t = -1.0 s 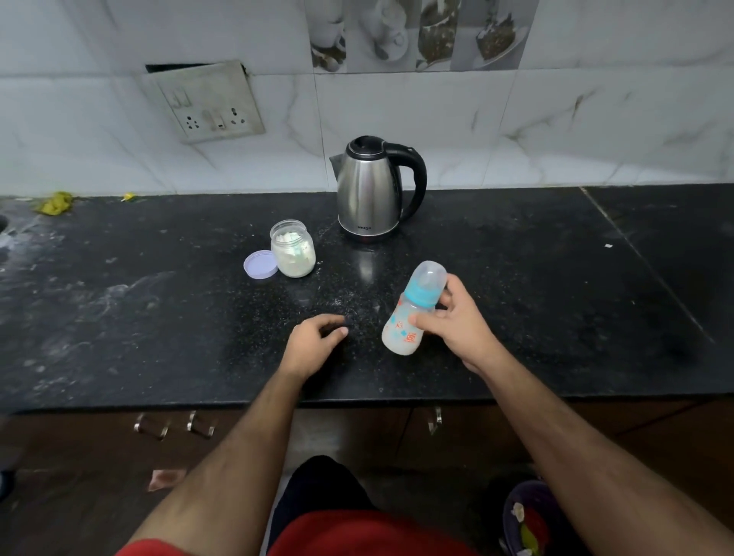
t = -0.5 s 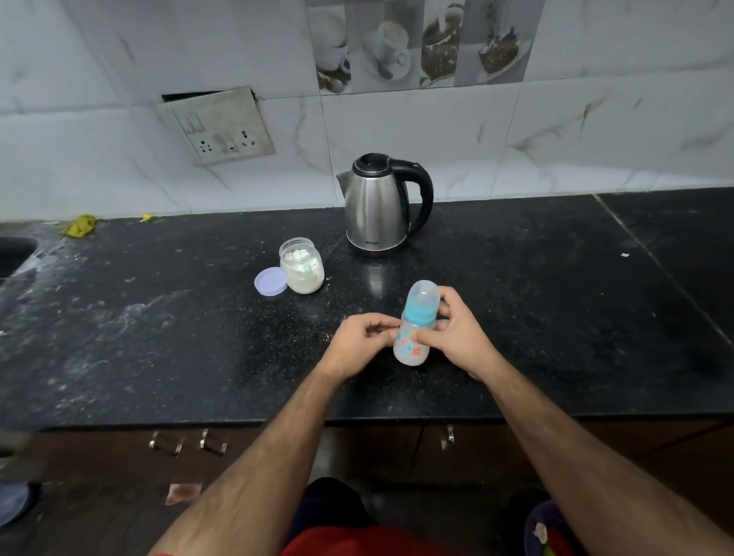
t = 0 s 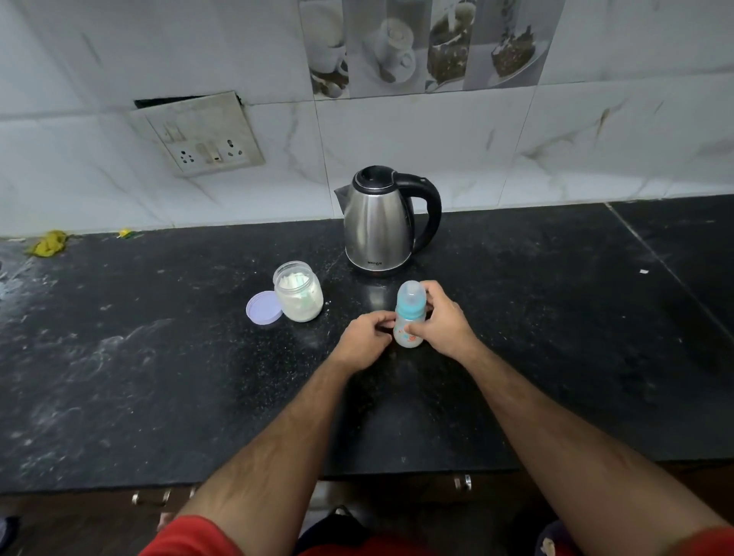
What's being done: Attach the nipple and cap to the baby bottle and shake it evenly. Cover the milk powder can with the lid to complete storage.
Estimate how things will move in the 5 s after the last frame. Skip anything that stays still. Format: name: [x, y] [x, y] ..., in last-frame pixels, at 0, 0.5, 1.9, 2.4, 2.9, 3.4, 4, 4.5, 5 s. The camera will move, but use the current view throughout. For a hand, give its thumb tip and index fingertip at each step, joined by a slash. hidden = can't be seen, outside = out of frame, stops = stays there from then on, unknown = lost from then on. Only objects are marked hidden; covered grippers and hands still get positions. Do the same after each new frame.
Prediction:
baby bottle with blue collar: [411, 314] [398, 272] stops
clear jar of milk powder: [298, 292] [298, 292] [298, 292] [298, 290] [300, 285] [299, 260] [316, 265] [307, 273] [297, 262]
round lavender lid: [264, 307] [264, 307] [264, 307] [264, 307] [264, 307] [264, 307] [269, 303] [264, 236] [287, 230]
left hand: [386, 340]/[401, 319] [382, 293]/[395, 278] [306, 330]/[314, 318] [299, 311]/[281, 279] [304, 302]/[287, 272] [297, 271]/[292, 252] [287, 316]/[264, 287] [262, 223]/[260, 233] [282, 207]/[305, 217]
right hand: [407, 330]/[412, 292] [395, 284]/[401, 253] [335, 315]/[337, 308] [322, 315]/[319, 281] [316, 318]/[312, 280] [287, 295]/[312, 253] [305, 298]/[328, 256] [296, 306]/[319, 261] [280, 290]/[307, 248]

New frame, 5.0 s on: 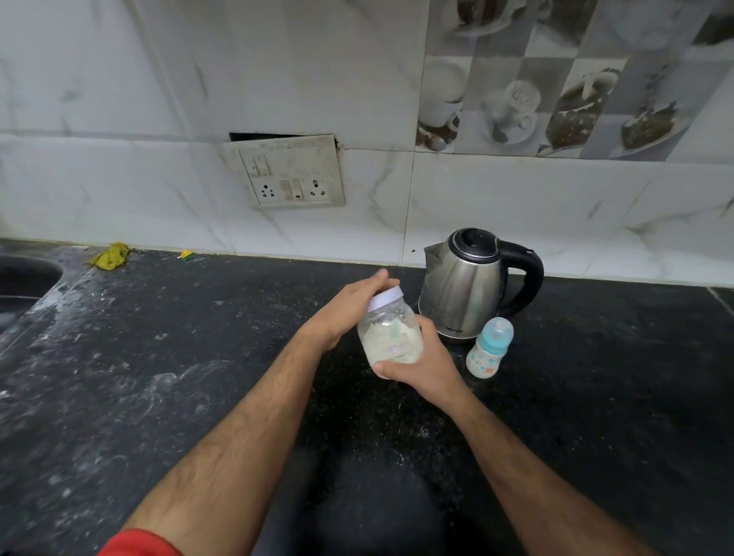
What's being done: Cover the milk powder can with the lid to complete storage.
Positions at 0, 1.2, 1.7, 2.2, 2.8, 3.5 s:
clear jar of milk powder: [390, 335] [409, 332] [410, 341] [425, 347] [420, 352] [424, 377]
round lavender lid: [384, 298] [402, 296] [404, 295] [429, 298] [420, 312] [424, 353]
left hand: [385, 274]/[403, 284] [375, 284]/[388, 279] [431, 297]/[419, 286] [452, 305]/[437, 296] [393, 284]/[402, 284] [408, 359]/[410, 341]
right hand: [374, 371]/[401, 319] [391, 366]/[419, 316] [390, 370]/[417, 318] [408, 362]/[426, 313] [397, 372]/[430, 316] [410, 395]/[431, 348]

